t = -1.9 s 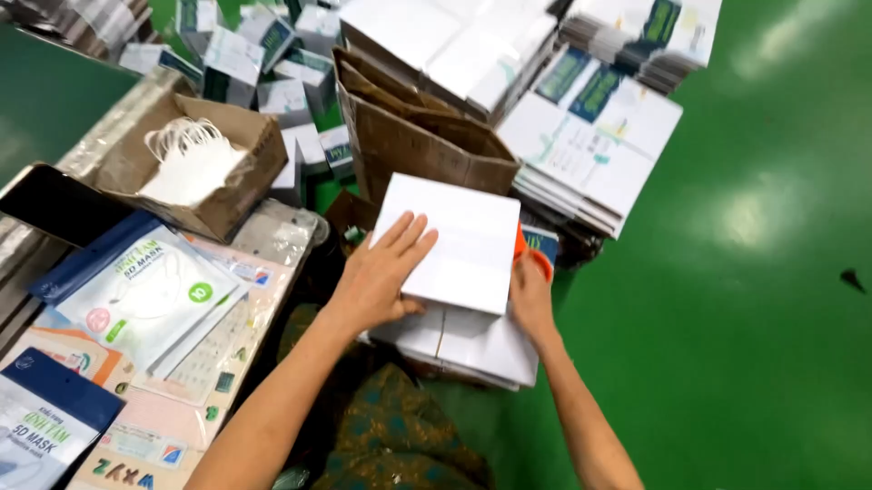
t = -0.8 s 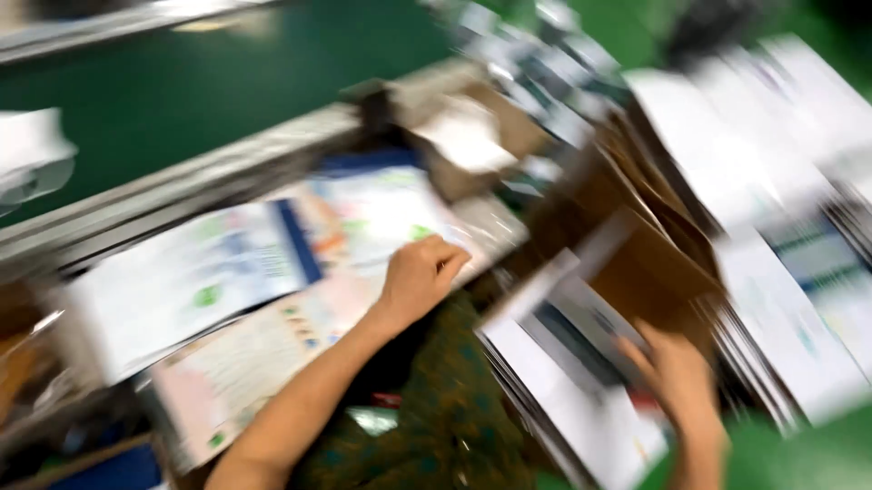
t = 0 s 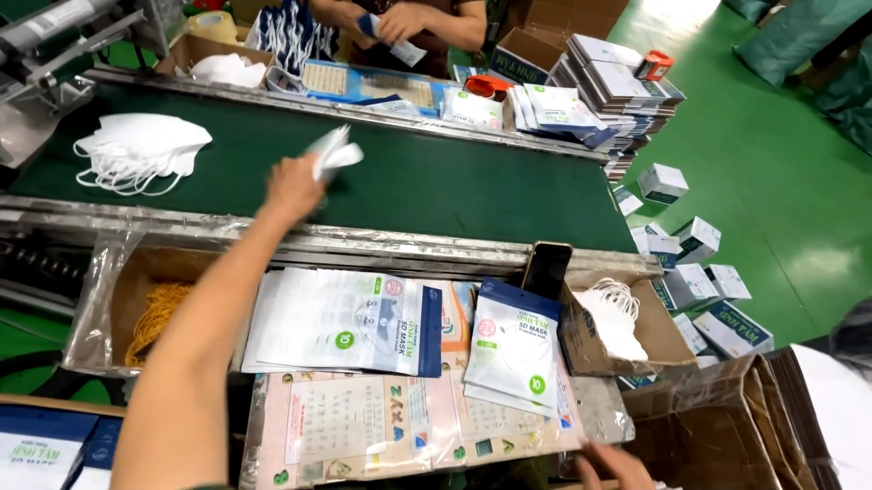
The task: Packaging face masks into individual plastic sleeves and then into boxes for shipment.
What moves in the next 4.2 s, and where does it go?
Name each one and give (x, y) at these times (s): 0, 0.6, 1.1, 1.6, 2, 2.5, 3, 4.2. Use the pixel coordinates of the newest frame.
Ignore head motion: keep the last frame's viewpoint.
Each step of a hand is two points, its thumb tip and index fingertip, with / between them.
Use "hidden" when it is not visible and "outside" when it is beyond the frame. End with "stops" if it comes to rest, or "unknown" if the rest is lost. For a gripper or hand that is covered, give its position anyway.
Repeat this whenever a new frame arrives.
stack of white face masks: (331, 152) outside (488, 387) (456, 430) (486, 425) (540, 411) (515, 418) hidden
blue-topped plastic mask pouch: (379, 324) (379, 324) (379, 324) (379, 324) (379, 324) (387, 312) (411, 356) (461, 430)
left hand: (324, 176)/(318, 165) (406, 360)/(425, 355) (460, 413)/(454, 387) (452, 465)/(447, 398) (479, 434)/(482, 409) (433, 312)/(427, 319) (463, 363)/(475, 332) (469, 429)/(470, 419)
right hand: (584, 459)/(594, 441) (559, 398)/(570, 366) (493, 420)/(526, 396) (445, 446)/(474, 382) (454, 439)/(476, 402) (499, 415)/(513, 397) (486, 414)/(509, 381) (486, 432)/(501, 432)

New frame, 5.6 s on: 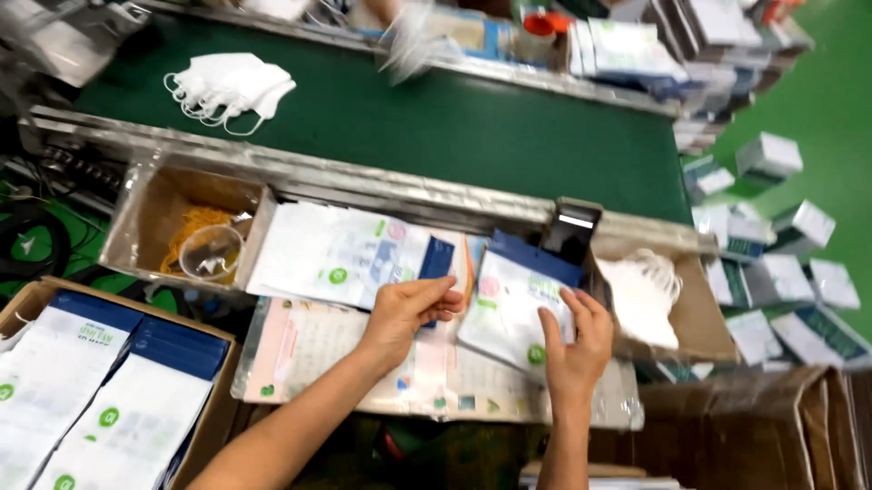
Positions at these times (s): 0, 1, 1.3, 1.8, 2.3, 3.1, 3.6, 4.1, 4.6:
left hand: (439, 286)/(452, 288) (394, 345)/(470, 350) (371, 338)/(444, 338) (359, 334)/(431, 333) (355, 274)/(420, 287) (345, 255)/(399, 262) (306, 272)/(388, 258) (309, 272)/(394, 267) (313, 305)/(381, 262)
right hand: (543, 311)/(565, 292) (452, 374)/(451, 357) (424, 359)/(426, 350) (415, 338)/(417, 331) (469, 348)/(458, 357) (382, 297)/(385, 277) (395, 300)/(401, 286) (395, 304)/(398, 290) (390, 310)/(395, 298)

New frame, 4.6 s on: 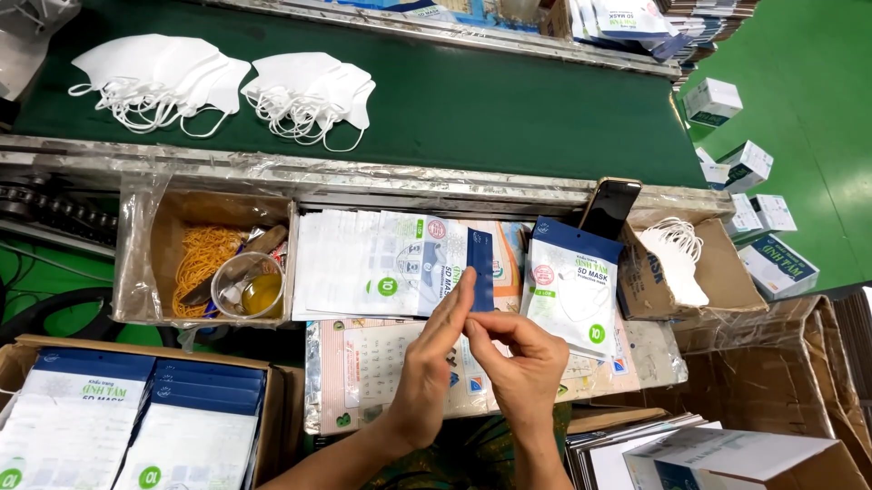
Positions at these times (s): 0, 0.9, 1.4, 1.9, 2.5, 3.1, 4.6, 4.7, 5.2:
stack of white face masks: (309, 94) (309, 94) (421, 101) (506, 270) (567, 361) (457, 378) (550, 370) (544, 371) (521, 331)
blue-topped plastic mask pouch: (429, 265) (429, 265) (429, 265) (429, 265) (429, 265) (429, 265) (412, 306) (410, 307) (467, 333)
left hand: (432, 349)/(465, 281) (465, 255)/(478, 245) (479, 141)/(430, 84) (492, 268)/(490, 272) (456, 370)/(463, 323) (460, 403)/(453, 348) (461, 321)/(451, 315) (456, 317)/(450, 316) (461, 308)/(471, 296)
right hand: (472, 326)/(475, 312) (555, 318)/(537, 334) (488, 357)/(508, 330) (578, 313)/(617, 258) (572, 361)/(591, 345) (464, 399)/(478, 356) (520, 387)/(539, 363) (518, 387)/(540, 362) (493, 348)/(508, 326)

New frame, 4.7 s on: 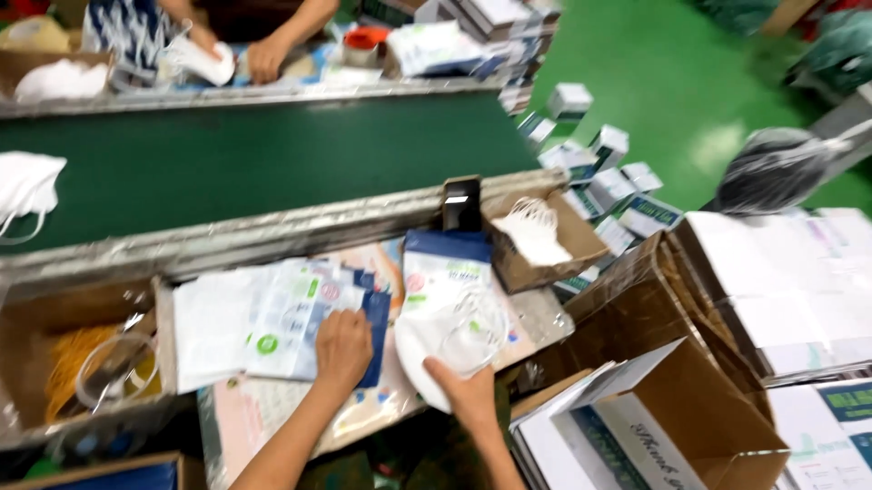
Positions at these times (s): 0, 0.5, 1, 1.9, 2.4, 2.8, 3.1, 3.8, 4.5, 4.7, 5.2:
stack of white face masks: (450, 343) (425, 316) hidden hidden hidden hidden hidden hidden hidden hidden hidden
stack of white face masks: (27, 188) (27, 188) (27, 188) (27, 188) (27, 188) (180, 158) (417, 327) (411, 330) (396, 379) (412, 402) (467, 347)
blue-topped plastic mask pouch: (311, 324) (348, 317) (442, 389) (433, 339) (432, 269) (475, 268) stops
left hand: (368, 326)/(362, 326) (350, 305)/(355, 291) (424, 354)/(418, 311) (426, 328)/(423, 334) (315, 177)/(261, 103) (187, 184)/(172, 188) (382, 336)/(384, 306) (399, 366)/(390, 335) (391, 396)/(398, 370) (400, 406)/(411, 395) (370, 322)/(360, 314)
right hand: (429, 363)/(447, 337) (396, 335)/(406, 313) (448, 385)/(445, 373) (451, 350)/(464, 333) (453, 295)/(465, 271) (451, 299)/(454, 286) (424, 326)/(428, 283) (424, 341)/(449, 309) (389, 393)/(391, 341) (394, 398)/(408, 329) (440, 366)/(452, 349)

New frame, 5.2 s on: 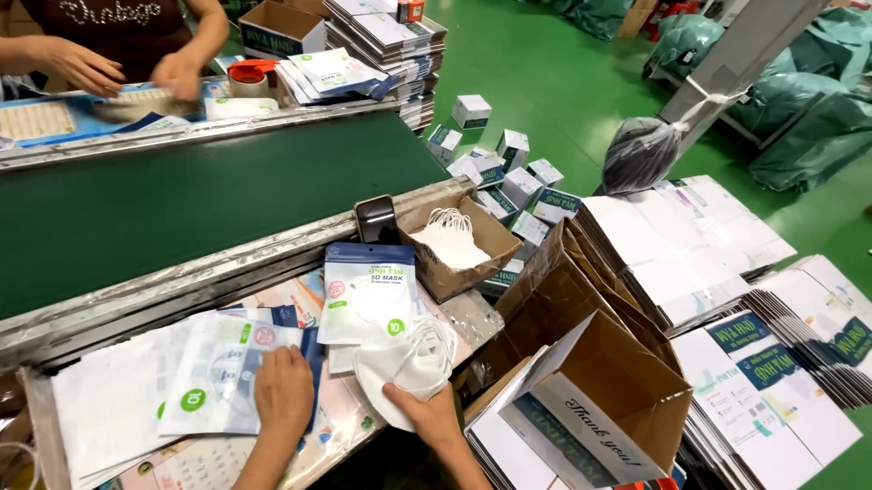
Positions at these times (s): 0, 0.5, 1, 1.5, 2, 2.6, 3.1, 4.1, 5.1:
white cardboard mask box: (595, 402) (595, 402) (595, 402) (595, 402) (595, 402) (595, 402) (595, 402) (595, 402) (623, 403)
stack of white face masks: (406, 367) (376, 372) (325, 381) hidden hidden hidden hidden hidden hidden
blue-topped plastic mask pouch: (234, 374) (255, 384) (255, 391) (348, 407) (351, 414) (351, 395) (372, 315) hidden hidden
stack of filled mask pouches: hidden hidden hidden hidden hidden hidden (376, 327) (463, 328) hidden
left hand: (306, 364)/(295, 358) (312, 371)/(308, 363) (330, 373)/(302, 319) (369, 413)/(356, 384) (363, 410)/(363, 394) (360, 375)/(360, 368) (369, 305)/(327, 296) (442, 376)/(392, 273) (546, 448)/(583, 424)
right hand: (387, 392)/(397, 371) (357, 385)/(374, 359) (331, 386)/(338, 359) (372, 420)/(360, 396) (388, 406)/(384, 390) (377, 373)/(382, 367) (388, 313)/(426, 289) (477, 360)/(476, 322) (591, 416)/(601, 401)

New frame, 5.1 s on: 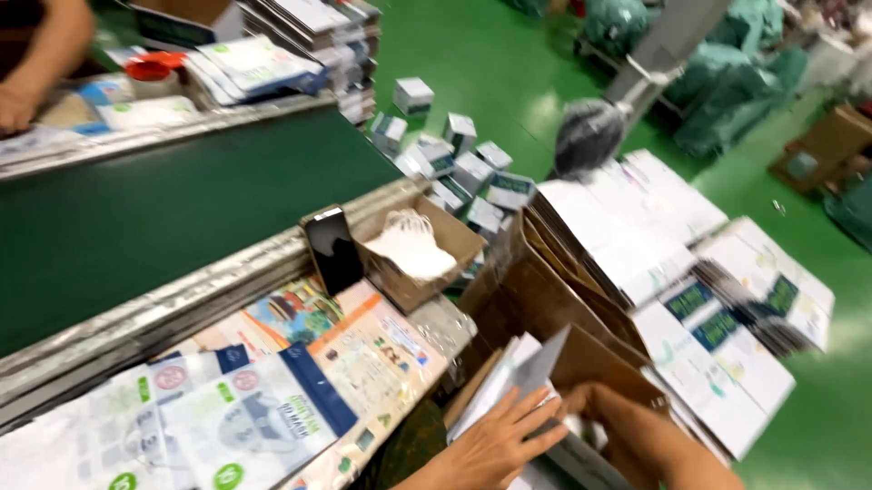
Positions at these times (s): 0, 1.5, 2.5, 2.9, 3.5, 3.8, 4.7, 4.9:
white cardboard mask box: (599, 408) hidden (574, 402) stops
stack of white face masks: hidden outside outside (290, 402) (294, 368) (323, 409) (347, 443) (348, 372)
blue-topped plastic mask pouch: (266, 422) (120, 408) (128, 433) (128, 433) (128, 433) (128, 433) (128, 433) (118, 445)
left hand: (526, 460)/(562, 431) (172, 462)/(200, 443) outside (259, 407)/(255, 371) (320, 414)/(295, 375) (325, 435)/(302, 386) (352, 441)/(356, 408) (222, 349)/(205, 357)
right hand: (560, 402)/(567, 385) (178, 440)/(165, 399) (279, 416)/(273, 371) (308, 391)/(292, 350) (326, 384)/(339, 345) (341, 421)/(352, 351) (321, 434)/(324, 378) (339, 395)/(341, 373)

